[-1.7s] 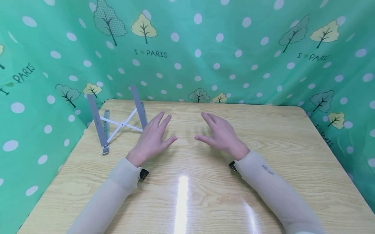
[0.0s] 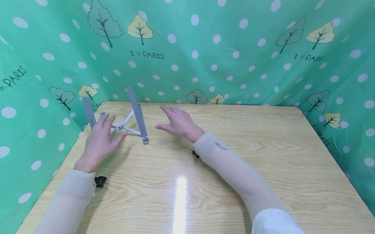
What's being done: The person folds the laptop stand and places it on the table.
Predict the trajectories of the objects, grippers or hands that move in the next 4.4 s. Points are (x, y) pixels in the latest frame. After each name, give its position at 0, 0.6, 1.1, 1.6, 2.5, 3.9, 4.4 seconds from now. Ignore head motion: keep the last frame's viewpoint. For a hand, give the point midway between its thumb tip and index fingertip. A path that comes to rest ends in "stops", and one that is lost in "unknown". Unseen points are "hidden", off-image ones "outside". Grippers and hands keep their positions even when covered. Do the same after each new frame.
gray folding laptop stand: (120, 127) (120, 127) (120, 127) (119, 126) (120, 126) (131, 127) (137, 127)
left hand: (116, 125) (99, 124) (87, 122) (85, 124) (88, 124) (100, 123) (105, 122)
right hand: (155, 115) (142, 113) (135, 112) (134, 112) (137, 112) (149, 114) (154, 114)

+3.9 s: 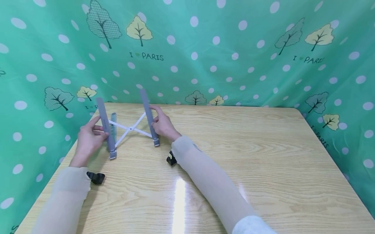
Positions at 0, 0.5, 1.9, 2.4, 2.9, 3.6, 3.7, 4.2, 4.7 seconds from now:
gray folding laptop stand: (130, 129) (136, 129) (149, 128) (152, 129) (156, 128) (161, 129) (162, 128) (167, 129) (172, 128)
left hand: (99, 124) (104, 124) (118, 123) (122, 122) (126, 121) (132, 121) (133, 121) (139, 121) (144, 120)
right hand: (148, 115) (153, 115) (167, 115) (170, 114) (173, 114) (179, 114) (180, 115) (185, 115) (190, 115)

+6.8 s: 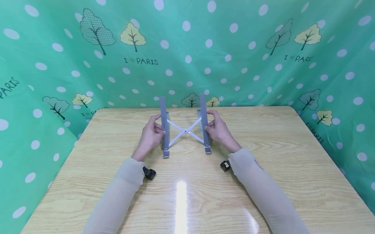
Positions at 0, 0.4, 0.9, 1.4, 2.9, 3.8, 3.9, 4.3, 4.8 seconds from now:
left hand: (160, 123) (162, 123) (165, 123) (165, 124) (168, 124) (169, 125) (169, 125) (172, 126) (175, 126)
right hand: (205, 119) (208, 119) (210, 119) (210, 119) (208, 120) (207, 121) (207, 121) (203, 122) (198, 123)

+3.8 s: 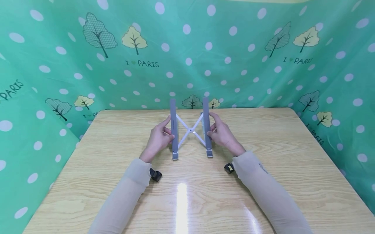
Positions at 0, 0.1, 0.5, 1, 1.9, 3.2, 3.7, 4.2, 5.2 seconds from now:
left hand: (169, 126) (169, 126) (172, 127) (176, 128) (183, 129) (185, 128) (187, 132) (183, 150) (182, 148)
right hand: (207, 122) (207, 122) (203, 123) (199, 124) (194, 126) (196, 127) (200, 120) (198, 112) (201, 112)

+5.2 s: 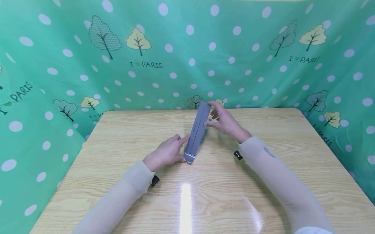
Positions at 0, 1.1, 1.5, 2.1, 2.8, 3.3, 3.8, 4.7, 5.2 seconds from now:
left hand: (185, 148) (184, 146) (185, 148) (185, 148) (180, 144) (178, 140) (174, 142) (171, 144) (171, 140)
right hand: (204, 113) (209, 113) (208, 111) (209, 112) (210, 115) (213, 117) (213, 112) (214, 113) (215, 116)

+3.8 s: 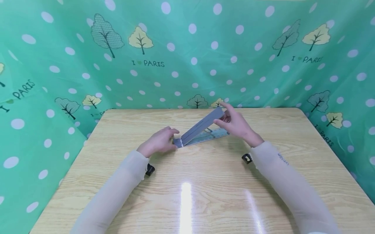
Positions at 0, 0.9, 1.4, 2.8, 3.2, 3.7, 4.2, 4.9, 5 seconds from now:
gray folding laptop stand: (200, 128) (201, 128) (202, 128) (200, 132) (200, 133) (200, 132) (200, 134) (201, 136) (201, 137)
left hand: (175, 141) (173, 143) (172, 139) (173, 130) (176, 131) (177, 133) (179, 134) (184, 130) (184, 130)
right hand: (215, 111) (216, 113) (216, 116) (212, 130) (214, 128) (216, 129) (214, 134) (211, 139) (210, 141)

